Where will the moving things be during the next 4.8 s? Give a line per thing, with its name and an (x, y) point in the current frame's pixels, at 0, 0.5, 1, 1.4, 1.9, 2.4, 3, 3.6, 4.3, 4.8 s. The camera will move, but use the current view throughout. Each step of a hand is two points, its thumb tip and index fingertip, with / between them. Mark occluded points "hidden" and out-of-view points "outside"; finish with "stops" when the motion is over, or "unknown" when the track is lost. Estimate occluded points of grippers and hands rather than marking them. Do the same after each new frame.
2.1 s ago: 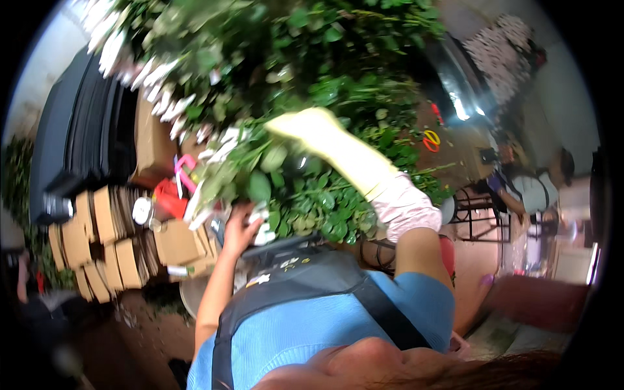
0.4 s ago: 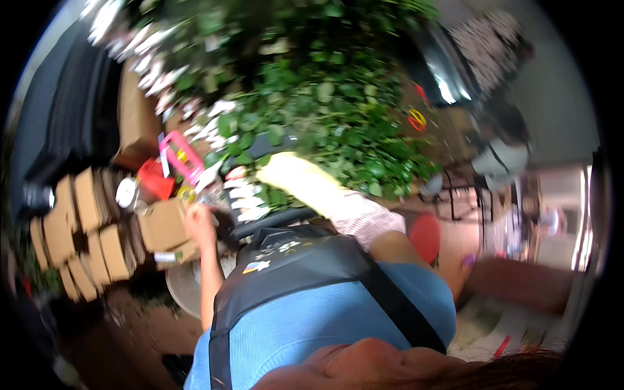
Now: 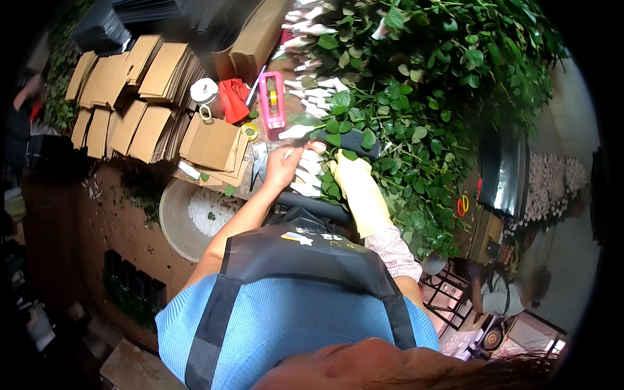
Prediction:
left hand: (301, 150)/(299, 157) (311, 162)/(303, 163) (305, 171)/(293, 173) (282, 180)/(273, 176) (304, 179)/(299, 186) (261, 191)/(247, 176) (305, 196)/(305, 157) (311, 186)/(309, 159) (314, 179)/(309, 162) (315, 166)/(309, 154)
right hand: (328, 169)/(339, 158) (325, 177)/(340, 160) (325, 190)/(339, 163) (328, 185)/(328, 168) (323, 195)/(326, 190) (325, 197)/(327, 192) (316, 186)/(322, 181) (320, 178)/(328, 171) (321, 167)/(329, 160) (327, 166)/(327, 161)

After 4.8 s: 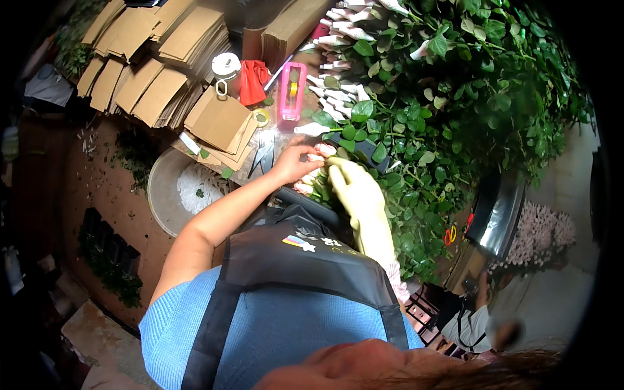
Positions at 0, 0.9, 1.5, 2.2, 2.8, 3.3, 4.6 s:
brown cardboard divider: (217, 121) (217, 121) (217, 121) (217, 121) (220, 119) (234, 128) (328, 174)
left hand: (319, 166)/(316, 154) (324, 164)/(311, 158) (320, 163)/(327, 148) (332, 169)/(337, 153) (338, 156)/(346, 145) (337, 166)/(341, 151) (301, 148)/(305, 141)
right hand: (334, 170)/(335, 166) (340, 164)/(336, 153) (358, 157)/(356, 138) (342, 101)/(341, 91) (233, 114)/(222, 106) (246, 149)/(220, 121) (330, 176)/(332, 187)

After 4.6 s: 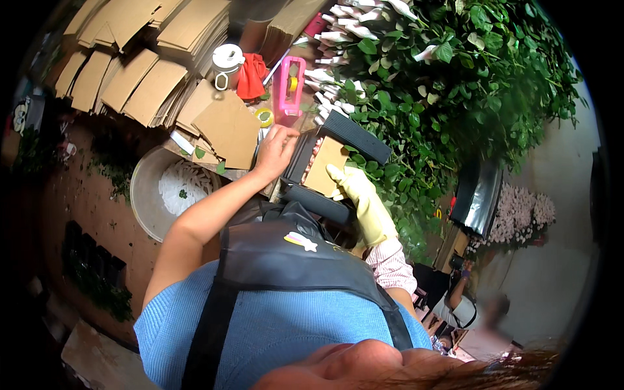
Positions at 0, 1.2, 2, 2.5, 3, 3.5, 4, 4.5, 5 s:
black stapler: (264, 150) (264, 150) (264, 150) (270, 142) (275, 144) (294, 157) hidden hidden hidden
left hand: (299, 142)/(302, 135) (320, 152)/(328, 137) (320, 178)/(331, 170) (289, 161)/(284, 152) (269, 161)/(269, 135) (268, 168)/(280, 152) (265, 163)/(264, 157) (276, 154)/(277, 151) (307, 118)/(306, 114)
right hand: (329, 168)/(330, 178) (331, 174)/(340, 151) (345, 149)/(344, 135) (333, 166)/(333, 152) (337, 175)/(333, 155) stops

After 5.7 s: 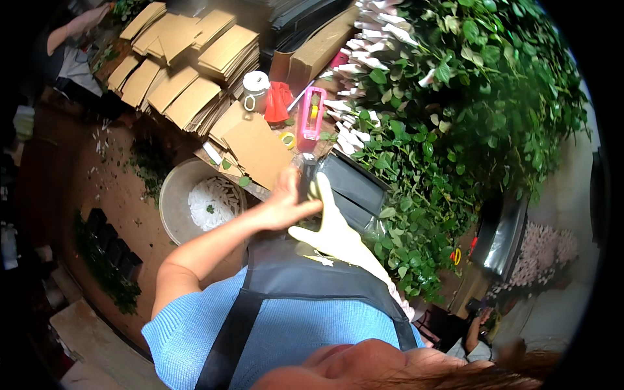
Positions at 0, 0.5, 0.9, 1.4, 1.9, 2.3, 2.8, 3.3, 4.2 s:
black stapler: (306, 177) (405, 235) (405, 246) (416, 239) (379, 229) (377, 230) (323, 157) (304, 168) (302, 173)
pink tape dispenser: (312, 115) (310, 113) (317, 101) stops
left hand: (316, 204)/(294, 170) (312, 146)/(302, 119) (313, 127)/(305, 110) (343, 221)/(372, 187) (343, 219)/(365, 197) (344, 218)/(366, 199) (313, 175)/(304, 147) (299, 159)/(298, 144) (309, 135)/(301, 139)
right hand: (303, 224)/(328, 175) (369, 248)/(380, 216) (374, 255)/(378, 239) (381, 245)/(387, 229) (364, 251)/(375, 235) (362, 244)/(373, 230) (359, 195)/(362, 178) (376, 214)/(378, 200) (376, 227)/(379, 210)

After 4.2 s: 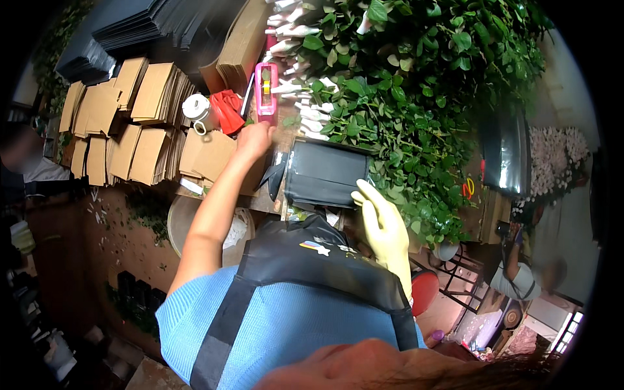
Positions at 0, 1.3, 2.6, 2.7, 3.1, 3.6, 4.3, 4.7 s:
rose bouquet in black corrugated wrap: (328, 175) (328, 175) (328, 175) (328, 175) (328, 175) (323, 166) (391, 249) (408, 367)
left hand: (271, 129)/(266, 135) (261, 161)/(270, 161) (372, 144)/(379, 139) (377, 146)/(388, 141) (272, 174)/(272, 174) (259, 187)/(262, 190) (349, 191)/(396, 195) (419, 381)/(431, 367)
right hand: (366, 203)/(363, 183) (269, 147)/(259, 152) (345, 210)/(332, 217) (344, 204)/(332, 211) (362, 215)/(361, 224) (270, 201)/(285, 189) (417, 277)/(401, 279) (396, 367)/(391, 362)

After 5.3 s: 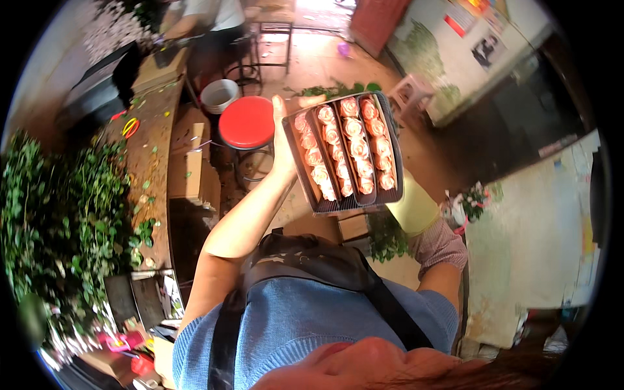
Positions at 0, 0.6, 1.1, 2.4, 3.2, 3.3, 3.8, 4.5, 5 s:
rose bouquet in black corrugated wrap: (343, 152) (300, 189) (325, 229) (359, 270) hidden hidden hidden hidden hidden
left hand: (272, 98)/(322, 102) (274, 119)/(313, 145) (308, 226)/(310, 227) (317, 293)/(308, 273) (374, 241)/(354, 218) (349, 241)/(329, 217) (114, 340)/(95, 314) (110, 338)/(105, 337) unknown
right hand: (376, 143)/(356, 142) (326, 186)/(310, 172) (340, 224)/(329, 213) (360, 270)/(365, 269) (382, 198)/(339, 189) (332, 193)/(299, 201) (161, 190)/(157, 204) (152, 310)/(144, 313) (155, 291)/(149, 290)

